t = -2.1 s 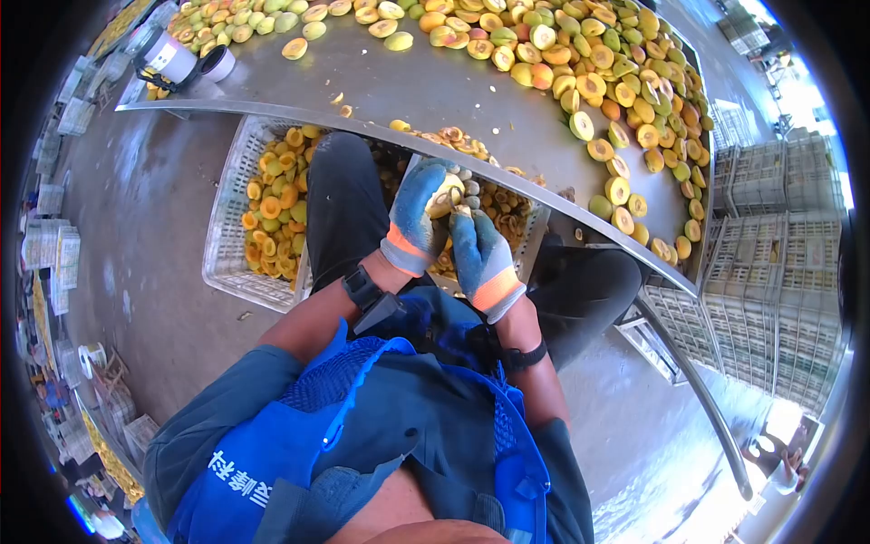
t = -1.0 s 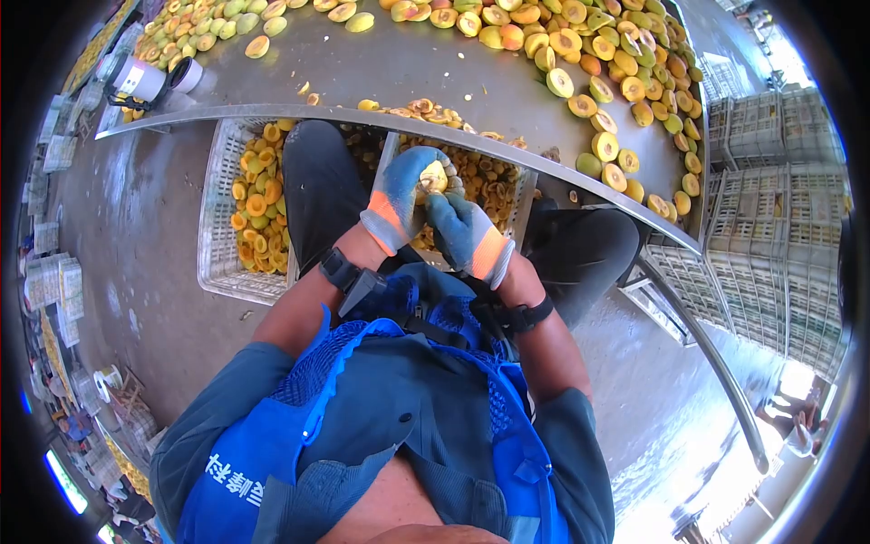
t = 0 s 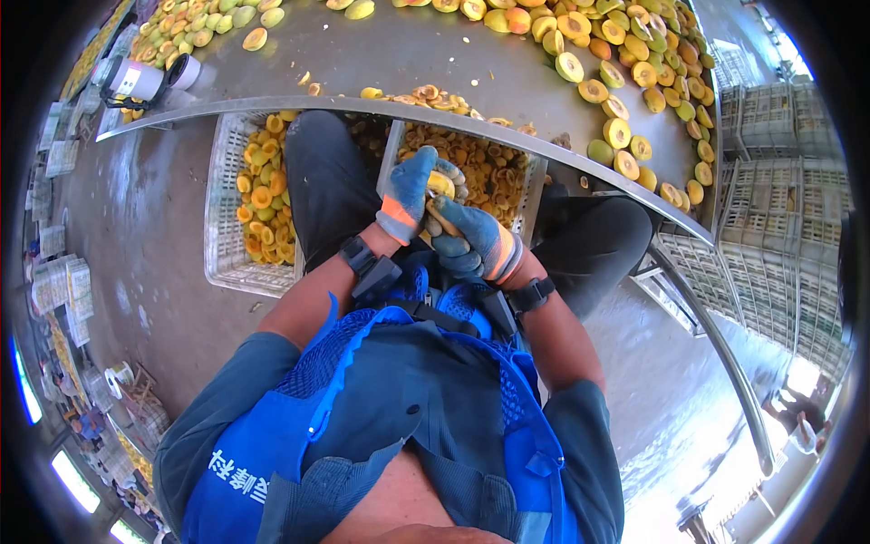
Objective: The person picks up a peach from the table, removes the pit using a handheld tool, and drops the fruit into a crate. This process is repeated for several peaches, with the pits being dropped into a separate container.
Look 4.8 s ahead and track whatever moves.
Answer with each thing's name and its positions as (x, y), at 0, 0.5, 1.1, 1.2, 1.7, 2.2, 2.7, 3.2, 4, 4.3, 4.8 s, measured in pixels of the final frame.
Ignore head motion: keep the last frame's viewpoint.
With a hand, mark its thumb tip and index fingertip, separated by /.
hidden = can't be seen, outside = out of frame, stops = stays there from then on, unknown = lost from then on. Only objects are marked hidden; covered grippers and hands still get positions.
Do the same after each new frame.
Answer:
handheld pitting tool: (438, 214) (437, 188) (469, 189) (490, 178) (518, 184) (515, 173) (465, 165) (455, 178) (446, 188) (444, 214) (443, 211)
yellow peach half: (439, 185) (365, 156) hidden hidden hidden hidden hidden hidden hidden hidden hidden
pale yellow peach half: (570, 68) (570, 68) (570, 68) (570, 68) (574, 73) (469, 95) (447, 147) (447, 156) (449, 166) (446, 182) (449, 190)
left hand: (426, 147)/(451, 172) (367, 133)/(383, 133) (440, 117)/(439, 100) (512, 97)/(517, 81) (579, 79)/(570, 63) (474, 81)/(477, 78) (420, 131)/(450, 114) (424, 134)/(451, 131) (433, 134)/(458, 151) (432, 146)/(459, 172) (445, 148)/(462, 182)
right hand: (446, 200)/(441, 231) (442, 201)/(430, 229) (458, 205)/(467, 200) (475, 194)/(481, 189) (503, 195)/(507, 196) (501, 182)/(498, 178) (462, 179)/(459, 181) (449, 183)/(437, 191) (446, 192)/(434, 217) (453, 196)/(443, 232) (445, 209)/(439, 237)

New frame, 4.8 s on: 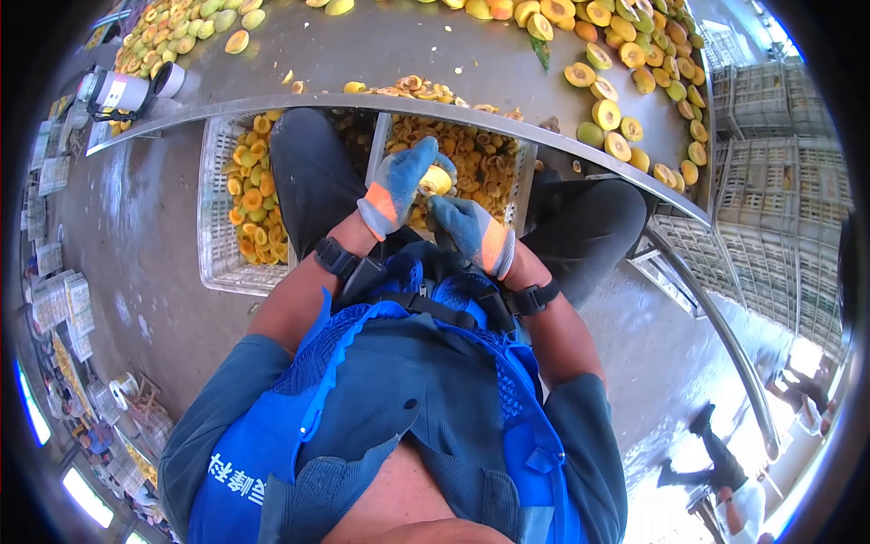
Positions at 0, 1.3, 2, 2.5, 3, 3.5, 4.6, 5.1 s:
handheld pitting tool: (430, 201) (442, 199) (472, 187) (480, 171) (439, 135) (418, 162) (427, 205) (416, 188)
yellow peach half: (454, 1) (454, 1) (454, 1) (428, 21) (400, 109) (397, 146) (426, 171) (301, 134)
left hand: (428, 137)/(448, 171) (253, 138)/(249, 126) outside (431, 16)/(430, 18) (373, 87)/(403, 78) (372, 123)/(407, 119) (412, 130)/(441, 160) (277, 111)/(304, 111)
right hand: (431, 199)/(427, 227) (439, 205)/(456, 207) (461, 201)/(472, 201) (474, 176)/(478, 179) (437, 151)/(437, 154) (413, 171)/(416, 171) (438, 190)/(427, 224) (419, 202)/(421, 206)

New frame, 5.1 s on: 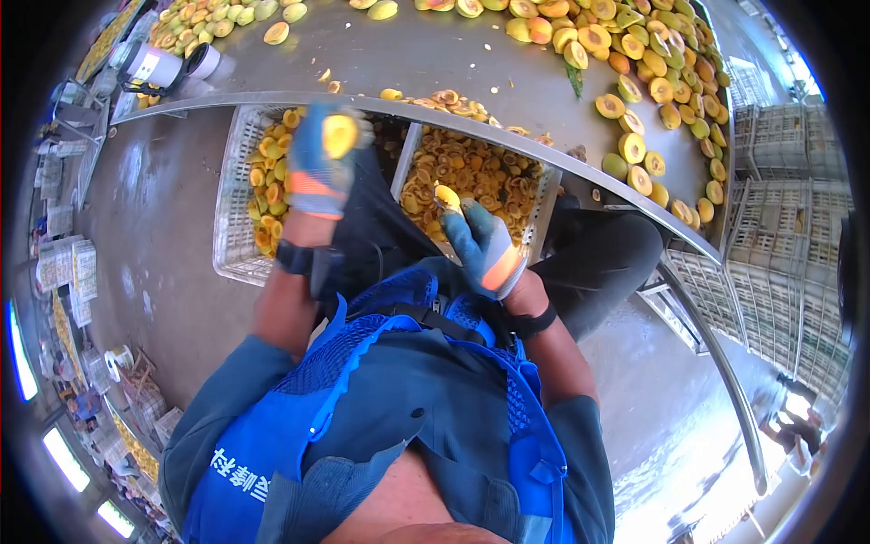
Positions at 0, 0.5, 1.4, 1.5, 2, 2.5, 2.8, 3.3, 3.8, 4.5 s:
handheld pitting tool: (447, 203) (455, 213) (513, 161) (527, 149) (507, 171) (473, 183) (459, 168) (458, 177) (458, 176) (449, 183)
yellow peach half: (469, 5) (469, 5) (469, 66) (482, 107) (487, 157) (456, 160) (433, 154) (438, 161) (445, 158) (443, 170)
left hand: (318, 109)/(344, 112) (393, 59)/(389, 40) (463, 55)/(476, 49) (465, 88)/(492, 89) (475, 160)/(493, 151) (439, 141)/(465, 134) (418, 132)/(444, 128) (429, 145)/(449, 138) (432, 143)/(449, 142) (426, 131)/(454, 152)
right hand: (449, 217)/(449, 220) (452, 219)/(463, 222) (506, 173)/(509, 167) (512, 159)/(521, 139) (483, 182)/(499, 162) (453, 189)/(465, 167) (457, 185)/(453, 185) (455, 185)/(446, 187) (454, 184)/(444, 186) (455, 189)/(443, 219)

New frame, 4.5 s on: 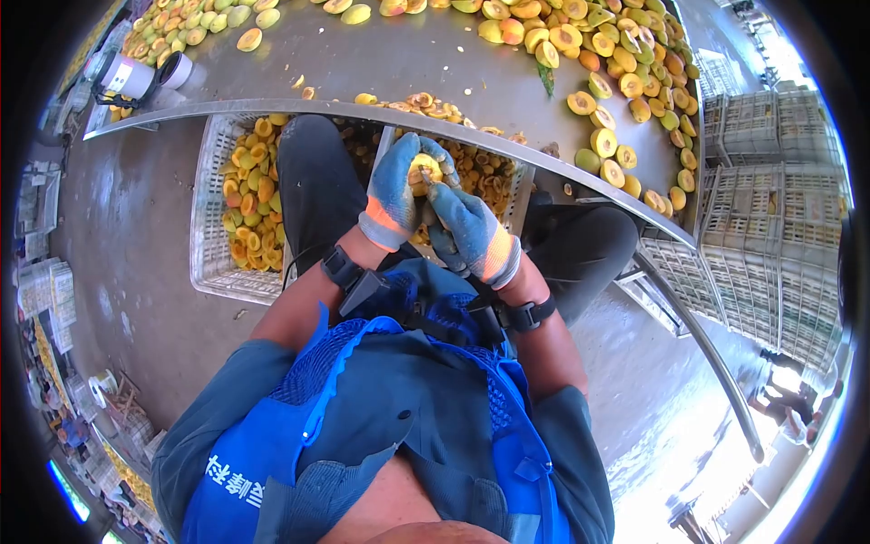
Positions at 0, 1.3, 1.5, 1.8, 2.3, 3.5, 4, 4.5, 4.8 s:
handheld pitting tool: (431, 185) (440, 221) (440, 220) (442, 192) (516, 185) (633, 46) (564, 61) (593, 92) (626, 92)
yellow peach half: (424, 173) (438, 189) (440, 189) (352, 149) hidden hidden hidden hidden hidden
heap of peach halves: hidden hidden hidden hidden hidden (555, 56) (516, 106) (512, 85) (522, 93)
left hand: (406, 134)/(434, 154) (429, 150)/(453, 188) (432, 150)/(455, 192) (328, 120)/(351, 127) (430, 121)/(431, 106) (508, 23)/outside (475, 102)/(470, 67) (459, 104)/(447, 81) (462, 110)/(453, 84)
right hand: (437, 190)/(426, 221) (446, 204)/(437, 234) (451, 204)/(442, 240) (448, 201)/(435, 228) (496, 188)/(503, 180) (625, 49)/(622, 42) (561, 72)/(556, 54) (576, 99)/(581, 85) (603, 97)/(610, 88)

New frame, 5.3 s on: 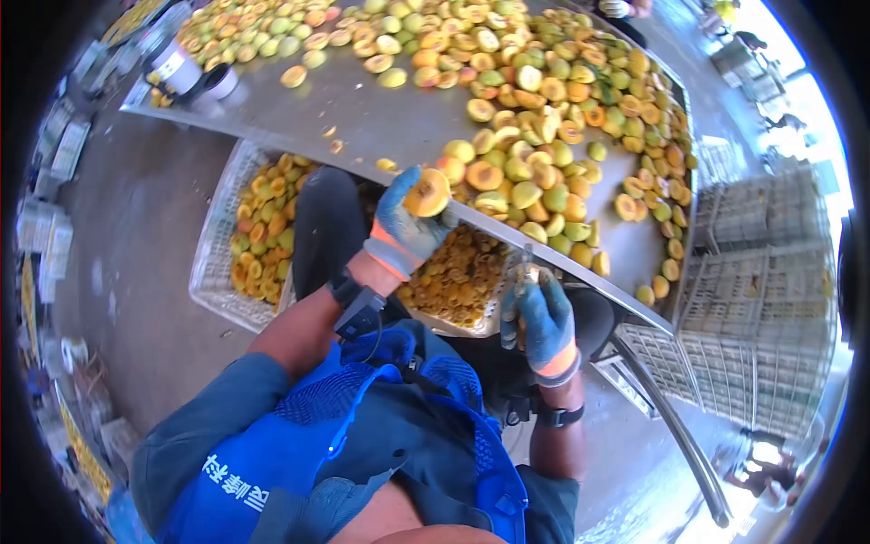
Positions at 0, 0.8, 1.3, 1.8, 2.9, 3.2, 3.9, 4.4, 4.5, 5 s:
handheld pitting tool: (527, 271) (448, 264) (441, 264) (439, 264) (430, 262) (430, 260) (426, 265) (418, 282) (418, 283) (424, 292)
yellow peach half: (427, 192) (436, 251) (425, 247) (425, 252) (420, 250) (423, 247) (421, 253) (419, 256) (418, 258) (431, 268)
left hand: (407, 167)/(430, 170) (426, 225)/(447, 220) (412, 228)/(441, 223) (415, 231)/(435, 228) (408, 229)/(430, 230) (411, 226)/(427, 224) (411, 212)/(435, 228) (406, 223)/(430, 240) (408, 225)/(426, 240) (427, 237)/(441, 258)
right hand: (525, 282)/(510, 276) (447, 274)/(451, 274) (440, 278)/(437, 280) (437, 271)/(425, 279) (430, 273)/(415, 279) (436, 264)/(416, 276) (432, 269)/(416, 293) (425, 270)/(414, 299) (424, 269)/(413, 299) (430, 281)/(420, 306)

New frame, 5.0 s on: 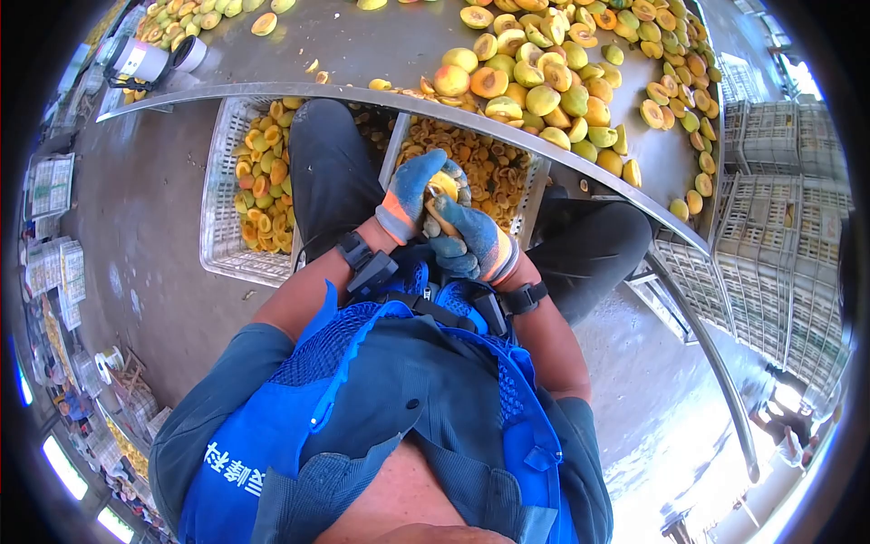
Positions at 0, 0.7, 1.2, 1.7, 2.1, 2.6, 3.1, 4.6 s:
handheld pitting tool: (438, 214) (446, 196) (485, 171) (448, 149) (441, 167) (436, 174) (440, 180) (439, 205)
red-blushed peach half: (451, 80) (451, 80) (434, 62) (419, 144) (421, 155) (429, 156) (425, 160) (436, 170)
left hand: (434, 152)/(454, 173) (396, 83)/(384, 58) (423, 53)/(448, 49) (401, 120)/(433, 114) (411, 135)/(431, 133) (417, 136)/(430, 137) (418, 125)/(440, 135) (427, 128)/(446, 156)
right hand: (443, 200)/(435, 230) (447, 211)/(451, 216) (484, 187)/(474, 193) (450, 163)/(447, 166) (440, 178)/(443, 181) (435, 183)/(438, 180) (450, 173)/(433, 205) (449, 190)/(432, 220)

